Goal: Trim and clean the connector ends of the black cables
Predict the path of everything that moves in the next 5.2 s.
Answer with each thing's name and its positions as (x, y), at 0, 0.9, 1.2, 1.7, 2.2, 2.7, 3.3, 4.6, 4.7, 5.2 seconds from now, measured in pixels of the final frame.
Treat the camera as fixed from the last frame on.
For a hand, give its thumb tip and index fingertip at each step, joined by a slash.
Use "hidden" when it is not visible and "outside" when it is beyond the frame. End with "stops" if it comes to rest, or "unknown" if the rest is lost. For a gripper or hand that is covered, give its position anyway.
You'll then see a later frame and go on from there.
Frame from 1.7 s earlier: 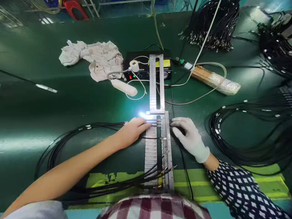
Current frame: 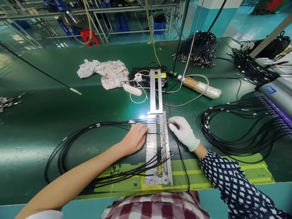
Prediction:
bundle of looped black cables: (80, 136) (82, 131) (84, 130) (79, 134) (75, 139) (72, 147) (76, 138) (91, 126) (92, 125) (93, 125)
left hand: (146, 134)/(150, 132) (141, 127)/(149, 125) (142, 126)/(150, 126) (142, 131)/(151, 125) (147, 130)/(152, 124) (128, 168)/(128, 168) (115, 155)/(113, 158) (142, 132)/(148, 130) (143, 131)/(150, 129) (144, 130)/(151, 128)

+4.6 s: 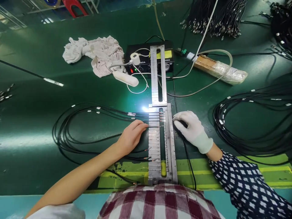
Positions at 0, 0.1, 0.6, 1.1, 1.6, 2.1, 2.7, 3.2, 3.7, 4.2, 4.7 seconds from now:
bundle of looped black cables: (78, 128) (79, 127) (82, 125) (76, 129) (64, 140) (68, 136) (71, 139) (74, 134) (77, 130) (72, 137) (70, 139)
left hand: (143, 129)/(149, 127) (144, 127)/(152, 125) (145, 126)/(154, 123) (144, 129)/(152, 124) (142, 144)/(148, 138) (155, 127)/(163, 123) (137, 153)/(137, 153) (151, 128)/(153, 127) (152, 129)/(156, 127) (145, 135)/(153, 128) (138, 141)/(139, 143)
right hand: (176, 121)/(175, 123) (176, 121)/(175, 123) (176, 121)/(174, 123) (176, 120)/(175, 123) (176, 122)/(174, 123) (176, 122)/(175, 124) (176, 124)/(175, 126) (176, 123)/(175, 125) (177, 122)/(175, 126) (176, 124)/(175, 126) (177, 127)/(175, 129)

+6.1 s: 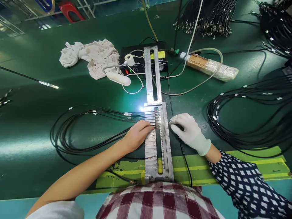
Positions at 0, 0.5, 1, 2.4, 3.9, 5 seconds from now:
bundle of looped black cables: (78, 131) (71, 139) (72, 138) (73, 138) (78, 132) (69, 143)
left hand: (150, 130)/(154, 129) (142, 148)/(146, 141) (145, 135)/(149, 131) (121, 179)/(122, 180) (148, 140)/(155, 136) (150, 139)/(158, 133)

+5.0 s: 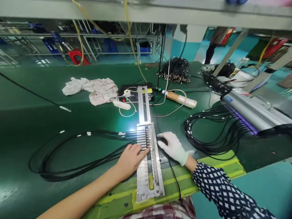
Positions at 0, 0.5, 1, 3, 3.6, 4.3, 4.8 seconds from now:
white work glove: hidden hidden hidden (170, 175) (152, 178) (157, 103) (157, 103)
left hand: (141, 154)/(148, 149) (145, 199)/(143, 188) (146, 178)/(144, 167) (140, 194)/(130, 201) (129, 159)/(129, 168) (129, 150)/(129, 155) (131, 151)/(130, 155)
right hand: (159, 142)/(158, 138) (152, 138)/(150, 130) (157, 146)/(149, 135) (156, 192)/(152, 188) (160, 181)/(152, 172) (160, 96)/(161, 89) (149, 97)/(149, 96)

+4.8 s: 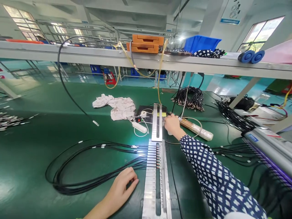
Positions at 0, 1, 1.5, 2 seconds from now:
right hand: (163, 121)/(163, 120) (143, 126)/(137, 124) unknown

